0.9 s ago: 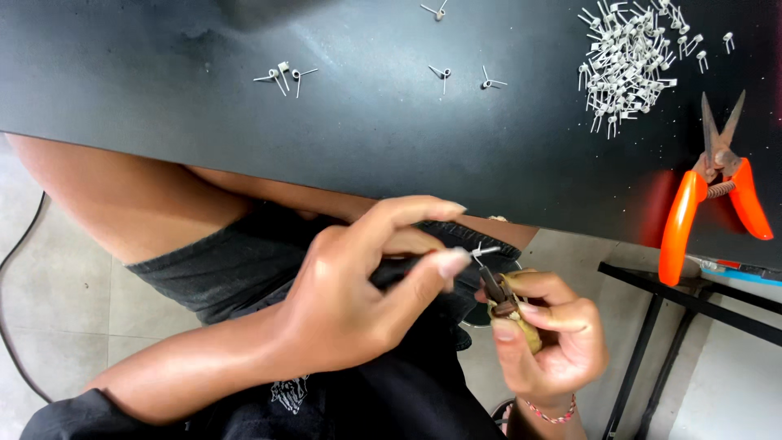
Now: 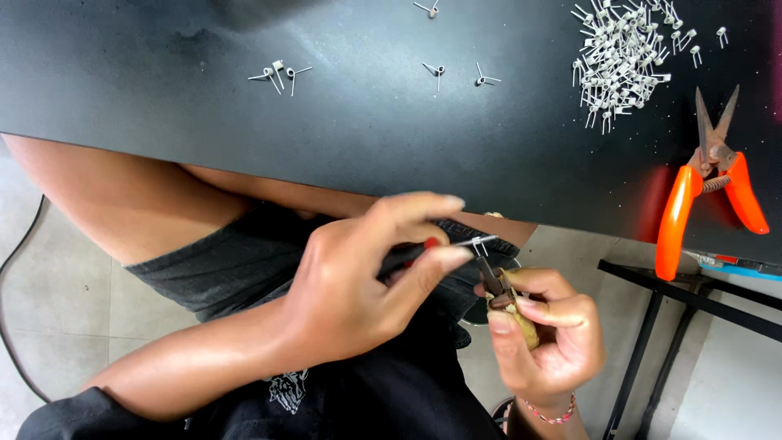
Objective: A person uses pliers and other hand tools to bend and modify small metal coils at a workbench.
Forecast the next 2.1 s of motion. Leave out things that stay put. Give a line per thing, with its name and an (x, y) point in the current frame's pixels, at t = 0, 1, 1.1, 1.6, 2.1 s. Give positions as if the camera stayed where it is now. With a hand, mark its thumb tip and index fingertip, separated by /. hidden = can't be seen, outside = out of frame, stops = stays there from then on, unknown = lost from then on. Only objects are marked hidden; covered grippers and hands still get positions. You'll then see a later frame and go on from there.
left hand: (457, 257)/(447, 201) (461, 253)/(482, 221) (458, 249)/(480, 219) (472, 244)/(465, 234) (469, 242)/(460, 238)
right hand: (495, 318)/(530, 315) (498, 320)/(533, 320) (497, 319)/(531, 321) (501, 327)/(537, 328) (503, 333)/(535, 329)

